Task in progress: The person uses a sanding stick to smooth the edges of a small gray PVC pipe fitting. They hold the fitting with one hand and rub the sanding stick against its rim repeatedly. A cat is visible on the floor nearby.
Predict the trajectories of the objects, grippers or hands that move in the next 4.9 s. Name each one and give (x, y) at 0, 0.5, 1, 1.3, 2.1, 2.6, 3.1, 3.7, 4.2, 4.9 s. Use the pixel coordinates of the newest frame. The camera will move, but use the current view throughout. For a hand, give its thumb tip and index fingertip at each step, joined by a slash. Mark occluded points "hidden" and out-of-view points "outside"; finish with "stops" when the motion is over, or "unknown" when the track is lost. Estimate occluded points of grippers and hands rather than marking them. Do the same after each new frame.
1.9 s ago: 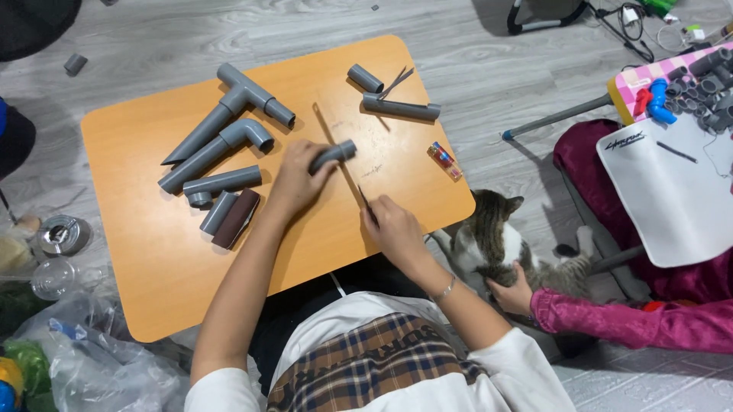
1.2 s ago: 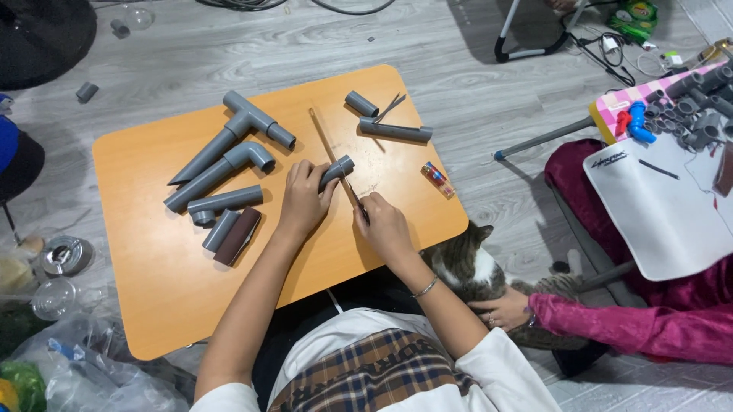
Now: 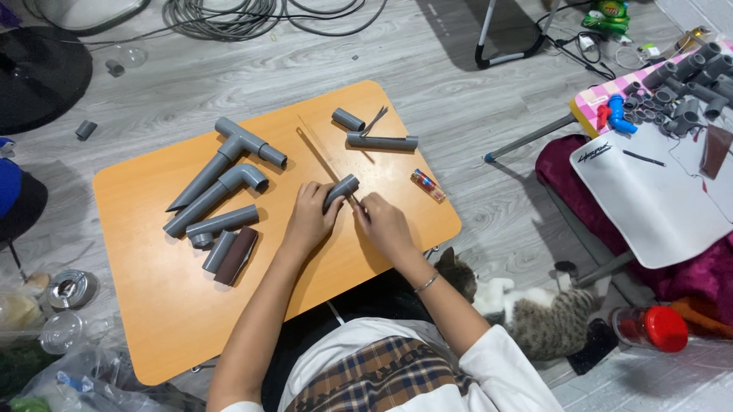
short gray PVC pipe fitting: (342, 190) (324, 180) (332, 187) (316, 181) (320, 184) (321, 182) (314, 180) (316, 184) (314, 185) (326, 189)
long thin blade tool with dark handle: (336, 172) (326, 176) (324, 165) (332, 194) (336, 195) (334, 192) (329, 191) (328, 193) (327, 195) (326, 180)
left hand: (343, 200)/(336, 188) (326, 191)/(316, 181) (335, 196)/(325, 187) (320, 190)/(310, 182) (324, 192)/(315, 184) (323, 192)/(313, 183) (316, 187)/(306, 181) (319, 193)/(310, 184) (315, 192)/(306, 185) (328, 198)/(318, 189)
right hand: (355, 209)/(362, 213) (349, 214)/(355, 218) (345, 204)/(355, 206) (360, 229)/(367, 233) (362, 229)/(369, 236) (360, 231)/(368, 235) (357, 232)/(365, 238) (355, 227)/(364, 233) (353, 227)/(361, 234) (350, 217)/(357, 223)

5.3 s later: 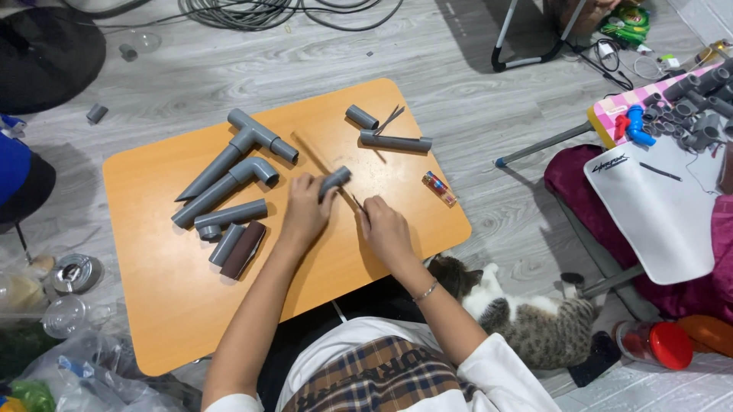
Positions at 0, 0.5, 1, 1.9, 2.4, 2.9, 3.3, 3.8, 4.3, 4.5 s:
short gray PVC pipe fitting: (333, 182) (335, 180) (339, 185) (334, 181) (333, 180) (350, 190) (348, 193) (332, 181) (334, 178) (350, 189)
left hand: (337, 192)/(327, 183) (339, 192)/(328, 180) (340, 196)/(328, 182) (334, 192)/(323, 180) (333, 191)/(322, 178) (351, 201)/(341, 186) (350, 205)/(341, 188) (334, 190)/(325, 177) (334, 189)/(326, 174) (349, 202)/(344, 184)
right hand: (359, 212)/(367, 217) (359, 211)/(367, 217) (359, 216)/(370, 222) (367, 227)/(377, 235) (363, 224)/(373, 233) (363, 208)/(371, 215) (362, 212)/(374, 219) (367, 220)/(377, 230) (365, 223)/(374, 234) (360, 207)/(369, 216)

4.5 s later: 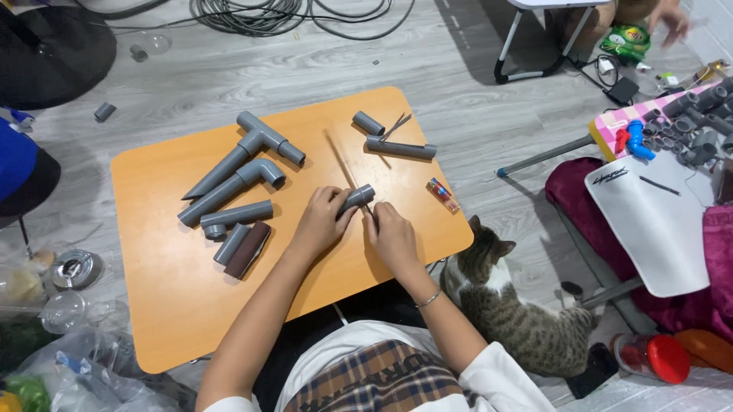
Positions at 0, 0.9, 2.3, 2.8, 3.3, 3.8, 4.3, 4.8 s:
short gray PVC pipe fitting: (357, 198) (331, 179) (330, 181) (332, 179) (331, 182) (337, 180) (355, 192) (339, 181)
long thin blade tool with dark handle: (353, 179) (346, 192) (345, 193) (345, 190) (344, 192) (346, 191) (349, 169) (345, 182)
left hand: (356, 211)/(352, 193) (332, 188)/(324, 173) (334, 192)/(322, 179) (333, 188)/(320, 175) (335, 192)/(325, 181) (339, 190)/(330, 176) (357, 203)/(350, 189) (341, 194)/(330, 180)
right hand: (367, 216)/(376, 226) (362, 234)/(376, 245) (368, 231)/(380, 241) (367, 232)/(378, 241) (365, 229)/(377, 238) (367, 232)/(376, 242) (363, 206)/(373, 216) (366, 223)/(375, 226)

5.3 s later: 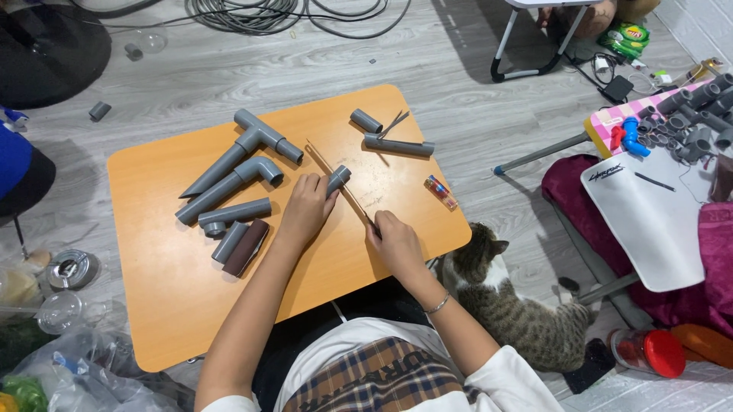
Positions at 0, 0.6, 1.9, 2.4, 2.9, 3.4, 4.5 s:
right hand: (369, 227)/(380, 233) (370, 234)/(382, 243) (365, 222)/(378, 229) (361, 222)/(376, 229) (370, 244)/(383, 255) (362, 229)/(374, 239) (369, 235)/(380, 239)

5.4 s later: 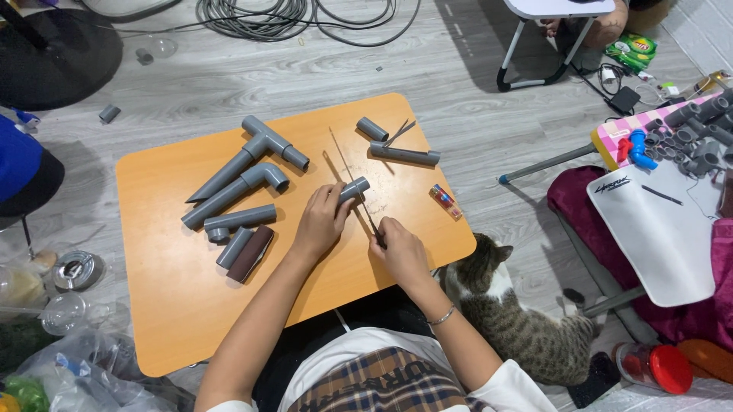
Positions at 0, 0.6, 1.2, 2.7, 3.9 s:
right hand: (372, 240)/(382, 240) (355, 240)/(381, 238) (364, 238)/(381, 237) (358, 238)/(380, 237) (371, 241)/(379, 241)

